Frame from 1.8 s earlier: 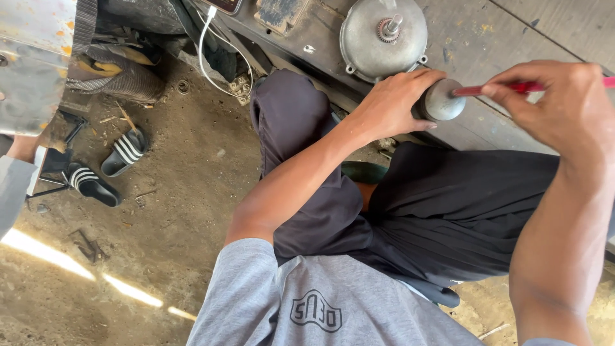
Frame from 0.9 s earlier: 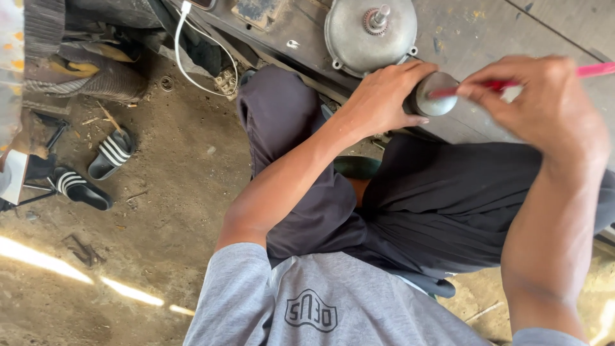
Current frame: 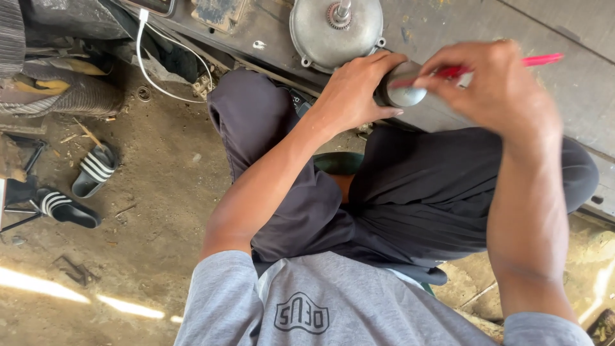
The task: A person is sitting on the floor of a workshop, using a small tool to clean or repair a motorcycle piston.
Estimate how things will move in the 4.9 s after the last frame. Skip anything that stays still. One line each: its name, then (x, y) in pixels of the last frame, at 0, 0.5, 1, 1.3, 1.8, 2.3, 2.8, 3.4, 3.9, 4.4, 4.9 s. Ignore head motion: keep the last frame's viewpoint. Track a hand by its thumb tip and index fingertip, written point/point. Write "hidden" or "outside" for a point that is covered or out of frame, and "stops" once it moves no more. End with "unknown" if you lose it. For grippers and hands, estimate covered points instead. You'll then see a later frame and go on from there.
red toothbrush: (475, 70) (490, 60) (492, 59) (491, 56) (491, 50) (476, 65) (486, 61) (474, 59) (474, 48) (468, 61) (472, 61)
left hand: (390, 114)/(404, 61) (392, 115)/(403, 64) (392, 115)/(405, 62) (390, 116)/(403, 63) (390, 115)/(402, 61) (391, 116)/(402, 63) (389, 114)/(401, 62) (392, 110)/(405, 56) (390, 111)/(404, 58) (393, 112)/(395, 70) (393, 113)/(398, 67)
right hand: (422, 83)/(424, 69) (449, 50)/(451, 40) (449, 51)/(456, 41) (453, 48)/(459, 39) (460, 44)/(464, 36) (446, 63)/(447, 57) (457, 63)/(453, 58) (446, 59)/(447, 60) (451, 42)/(454, 44) (431, 58)/(439, 49) (439, 56)/(449, 49)

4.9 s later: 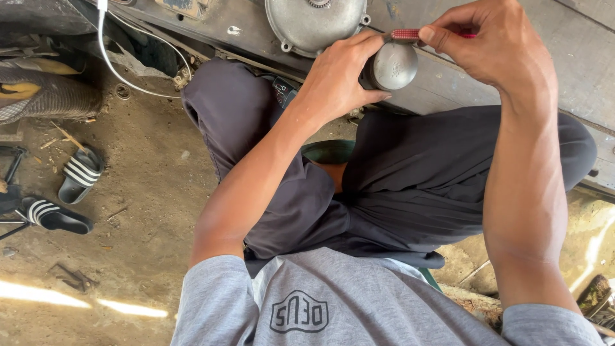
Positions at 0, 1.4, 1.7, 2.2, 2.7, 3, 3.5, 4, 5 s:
red toothbrush: (461, 36) (465, 35) (468, 35) (475, 40) (464, 37) (459, 37) (470, 35) (459, 34) (471, 24)
right hand: (426, 33)/(436, 24) (426, 33)/(433, 25) (428, 33)/(433, 25) (436, 38)/(443, 32) (423, 36)/(427, 26) (421, 36)/(423, 25) (432, 33)/(437, 24) (418, 29)/(426, 24) (428, 20)/(437, 12)

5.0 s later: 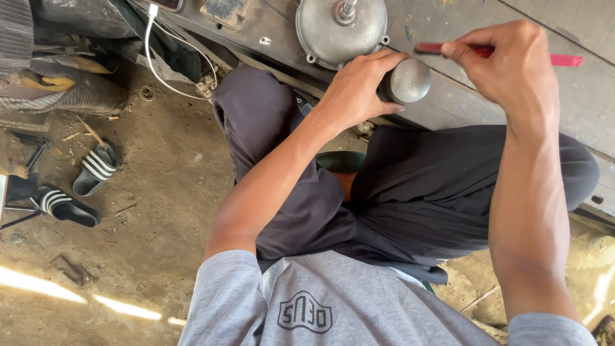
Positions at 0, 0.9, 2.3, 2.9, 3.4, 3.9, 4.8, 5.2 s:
red toothbrush: (492, 53) (490, 54) (481, 62) (462, 74) (500, 64) (483, 72) (508, 63) (465, 83)
right hand: (451, 46)/(461, 39) (449, 49)/(458, 40) (430, 73)/(442, 61) (418, 86)/(425, 76) (449, 73)/(463, 61) (440, 95)/(450, 78) (459, 73)/(471, 62) (447, 68)/(456, 66)

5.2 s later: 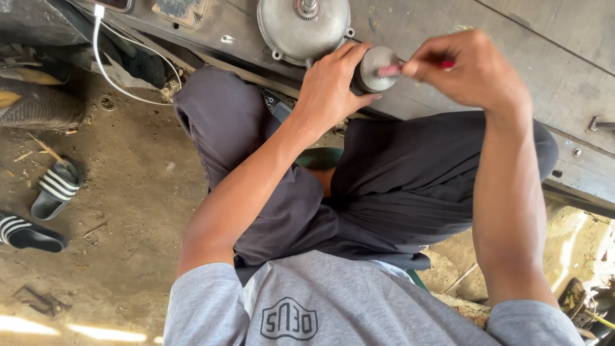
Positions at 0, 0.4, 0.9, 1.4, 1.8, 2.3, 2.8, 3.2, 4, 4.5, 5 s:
red toothbrush: (432, 67) (446, 48) (448, 56) (456, 42) (430, 62) (425, 61) (428, 59) (436, 62) (438, 69) (431, 51) (421, 59)
metal piston: (378, 70) (383, 74) (382, 84) (375, 86) (374, 85) (376, 83) (378, 83) (378, 82) (376, 81) (372, 80) (371, 80)
left hand: (373, 96)/(371, 46) (378, 99)/(367, 47) (376, 106)/(369, 63) (373, 105)/(362, 64) stops
right hand: (414, 53)/(423, 51) (425, 47)/(432, 52) (422, 67)/(423, 61) (431, 42)/(438, 44) (403, 65)/(407, 68) (395, 59)/(402, 69) (394, 62)/(408, 69) (403, 60)/(420, 74) (409, 67)/(429, 84) (390, 51)/(409, 61) (387, 58)/(406, 73)

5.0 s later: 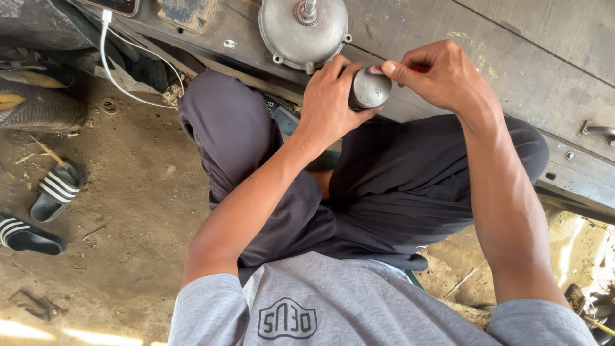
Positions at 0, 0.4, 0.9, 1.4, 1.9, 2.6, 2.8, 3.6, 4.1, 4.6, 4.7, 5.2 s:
red toothbrush: (418, 68) (423, 96) (425, 58) (422, 74) (429, 58) (421, 65) (420, 58) (427, 47) (418, 58) (422, 48) (414, 55) (419, 52)
right hand: (385, 67)/(404, 81) (394, 105)/(410, 114) (390, 51)/(407, 68) (398, 74)/(410, 88) (407, 52)/(421, 74) (400, 64)/(408, 84) (405, 55)/(408, 74) (391, 64)/(412, 64) (383, 83)/(404, 79) (395, 62)/(408, 59) (385, 75)/(398, 72) (389, 73)/(404, 66)

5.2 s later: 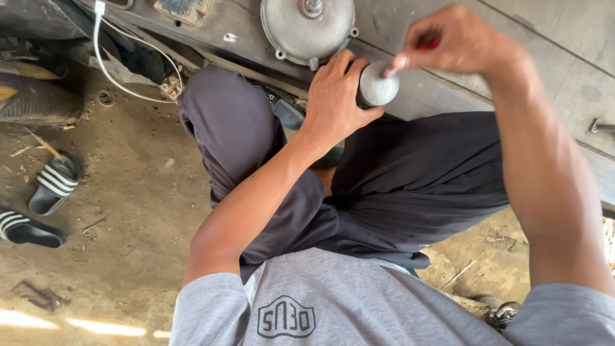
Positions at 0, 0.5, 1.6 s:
red toothbrush: (427, 46) (432, 54) (443, 52)
right hand: (397, 69)/(412, 61) (394, 80)/(413, 73) (396, 85)/(430, 67)

